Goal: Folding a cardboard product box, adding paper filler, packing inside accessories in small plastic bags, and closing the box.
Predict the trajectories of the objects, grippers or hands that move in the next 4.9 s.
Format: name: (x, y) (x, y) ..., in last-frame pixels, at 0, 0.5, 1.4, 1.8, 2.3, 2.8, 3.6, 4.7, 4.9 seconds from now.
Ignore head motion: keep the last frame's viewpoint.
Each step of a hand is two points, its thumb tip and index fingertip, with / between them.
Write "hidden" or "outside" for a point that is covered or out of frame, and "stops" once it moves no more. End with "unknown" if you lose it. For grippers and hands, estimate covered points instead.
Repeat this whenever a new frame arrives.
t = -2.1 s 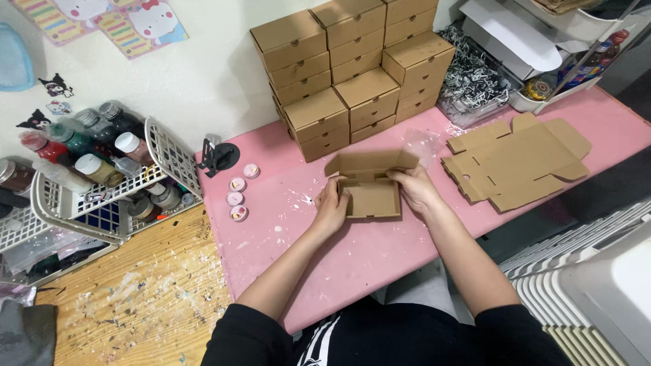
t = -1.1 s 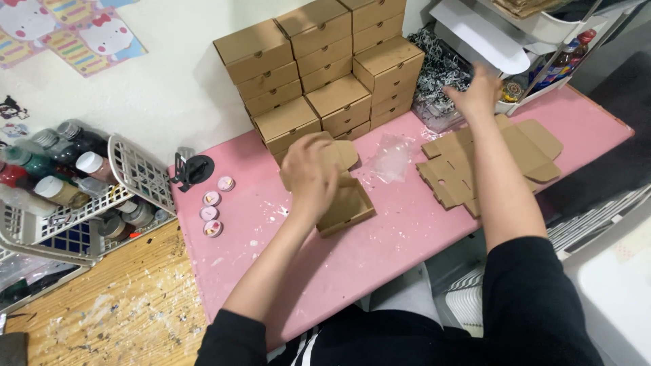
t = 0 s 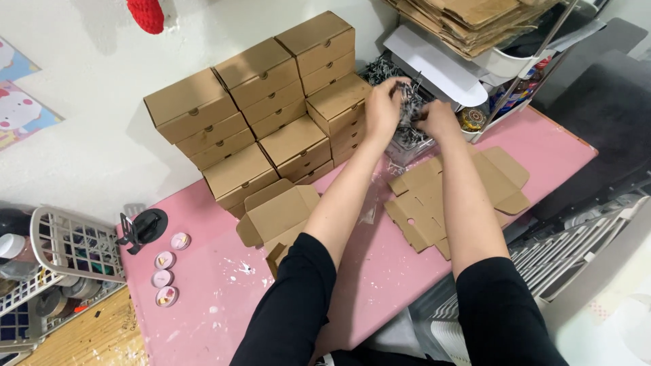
brown cardboard box: (282, 224) (282, 224) (282, 224) (282, 224) (282, 224) (282, 224) (276, 276) (275, 282) (274, 286)
bunch of black and white shredded paper: (409, 104) (407, 110) (399, 96) (329, 97) (268, 210) (291, 282) (287, 291) (291, 295) (295, 298)
left hand: (399, 95)/(408, 82) (393, 112)/(397, 111) (384, 99)/(399, 82) (308, 103)/(322, 88) (245, 221)/(252, 205) (270, 281)/(286, 261) (289, 341)/(282, 312) (303, 334)/(292, 301) (302, 336)/(281, 292)
right hand: (415, 126)/(418, 115) (409, 119)/(414, 98) (409, 126)/(409, 115) (415, 139)/(406, 113) (292, 228)/(285, 218) (312, 274)/(301, 255) (307, 281)/(292, 264) (307, 279)/(301, 274) (316, 286)/(295, 271)

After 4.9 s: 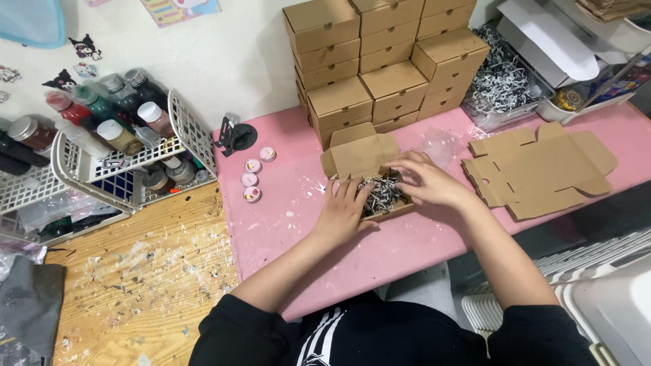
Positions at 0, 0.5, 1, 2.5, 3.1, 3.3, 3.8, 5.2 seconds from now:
small clear plastic bag: (438, 146) (436, 142) (431, 148) (311, 186) (307, 180) (288, 153) (237, 140) (304, 175)
small round pink jar: (267, 155) (267, 155) (267, 155) (267, 155) (267, 155) (271, 152) (281, 145) (327, 174)
left hand: (379, 226)/(370, 186) (373, 222)/(380, 192) (371, 192)/(361, 158) (329, 178)/(329, 159) (321, 167)/(320, 158) (301, 156)/(302, 148) (261, 135)/(253, 128) (329, 149)/(328, 142)
right hand: (400, 190)/(384, 173) (425, 169)/(432, 154) (445, 140)/(442, 134) (344, 180)/(343, 168) (335, 170)/(337, 154) (343, 181)/(343, 171) (269, 173)/(271, 139) (364, 181)/(351, 158)

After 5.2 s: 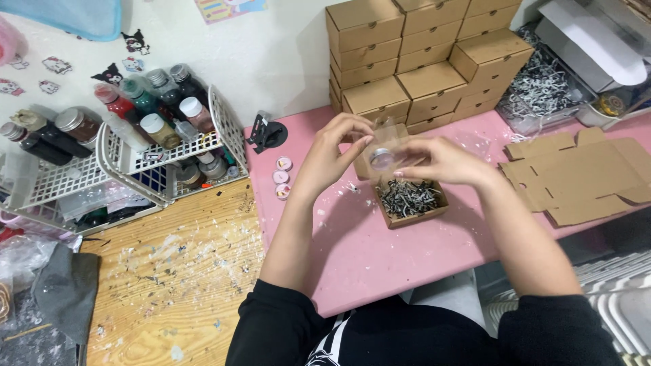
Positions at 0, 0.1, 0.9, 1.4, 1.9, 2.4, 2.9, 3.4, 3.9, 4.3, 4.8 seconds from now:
brown cardboard box: (407, 188) (407, 188) (407, 188) (409, 178) (419, 181) (407, 179) (403, 178) (407, 180) (407, 181) (408, 176) (429, 152)
small clear plastic bag: (384, 149) (408, 149) (497, 159) (487, 178) (459, 171) (459, 171) (459, 171) hidden hidden hidden hidden
small round pink jar: (382, 160) (396, 161) (466, 170) (467, 186) (464, 172) (464, 172) (464, 172) hidden hidden hidden hidden
left hand: (371, 141)/(370, 134) (377, 138)/(377, 134) (397, 178)/(392, 181) (408, 215)/(378, 171) (413, 228)/(400, 177) (398, 208)/(365, 159) (393, 205)/(363, 164) (395, 201)/(366, 165) (386, 192)/(370, 169) (387, 197)/(377, 172) (399, 184)/(386, 151)
right hand: (400, 176)/(388, 153) (405, 172)/(399, 164) (444, 170)/(444, 155) (425, 199)/(436, 161) (449, 179)/(441, 175) (431, 173)/(427, 169) (412, 194)/(425, 158) (418, 185)/(420, 165) (417, 190)/(419, 171) (415, 190)/(417, 172) (450, 160)/(455, 139)

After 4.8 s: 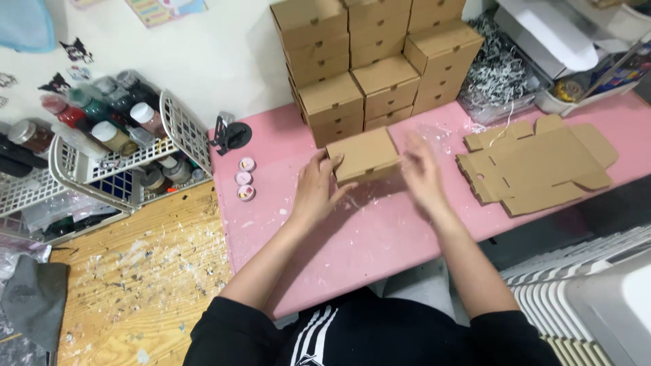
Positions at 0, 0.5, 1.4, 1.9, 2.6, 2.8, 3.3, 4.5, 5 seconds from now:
brown cardboard box: (363, 157) (380, 62) stops
brown cardboard box: (535, 164) (535, 164) (544, 160) (568, 146) (403, 113) (372, 116) (386, 157) (382, 137) (391, 149)
left hand: (353, 185)/(338, 153) (378, 84)/(364, 59) (347, 109)/(306, 107) (342, 117)/(306, 109) (364, 154)/(344, 113) (334, 156)/(308, 105) (365, 196)/(360, 127) (362, 172)/(327, 139) (360, 179)/(360, 163)
right hand: (401, 159)/(406, 137) (433, 80)/(434, 48) (471, 163)/(476, 163) (518, 146)/(523, 142) (381, 210)/(375, 188) (426, 195)/(472, 137) (415, 169)/(431, 123) (398, 174)/(431, 135) (402, 179)/(414, 156)

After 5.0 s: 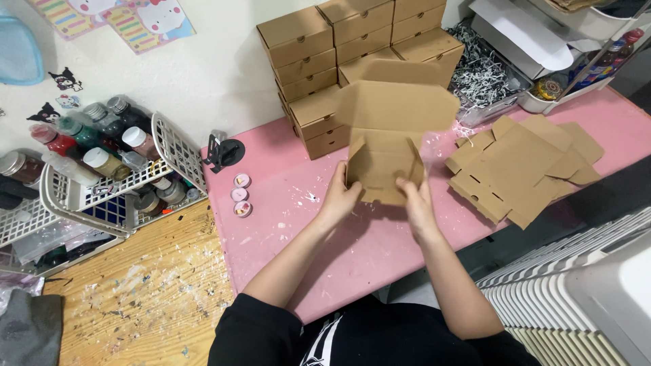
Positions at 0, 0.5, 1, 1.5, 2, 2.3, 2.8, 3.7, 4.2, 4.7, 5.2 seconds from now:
brown cardboard box: (387, 153) (377, 161) (358, 163) (361, 164) (367, 160) (365, 149) (376, 145) stops
bunch of black and white shredded paper: hidden hidden hidden hidden hidden hidden hidden (498, 64) (494, 70) (503, 53) (509, 49)
left hand: (358, 184)/(357, 168) (350, 181)/(344, 155) (338, 168)/(331, 162) (345, 170)/(327, 156) (380, 206)/(383, 188) (412, 182)/(408, 168) (455, 121)/(459, 112) (480, 67)/(490, 55) (482, 75)/(483, 66) (494, 89)/(480, 90) (481, 75)/(484, 78)
right hand: (399, 181)/(409, 157) (409, 147)/(393, 140) (375, 149)/(374, 153) (474, 113)/(476, 106) (474, 104)/(470, 106) (474, 109)/(473, 83) (509, 69)/(504, 54) (493, 80)/(497, 49) (490, 82)/(501, 68) (520, 43)/(514, 33) (515, 52)/(514, 31)

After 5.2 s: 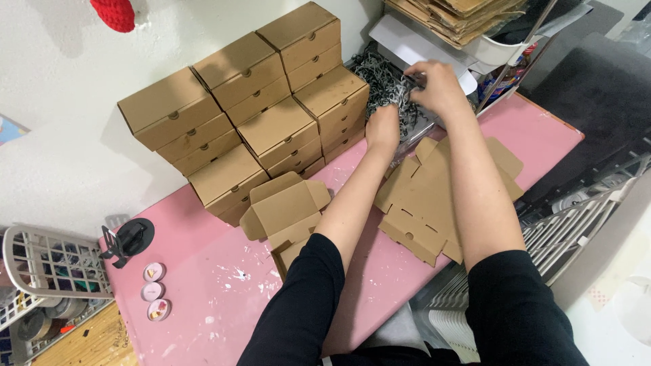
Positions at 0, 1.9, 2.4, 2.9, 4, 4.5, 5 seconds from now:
brown cardboard box: (287, 219) (287, 219) (287, 219) (287, 219) (302, 244) (296, 241) (297, 254)
bunch of black and white shredded paper: (407, 91) hidden hidden hidden (311, 276) (312, 268) (320, 282)
left hand: (388, 115)/(393, 118) (409, 114)/(408, 105) (411, 133)/(392, 108) (314, 192)/(320, 178) (292, 285)/(291, 258) (302, 295)/(305, 283) (320, 314)/(322, 294)

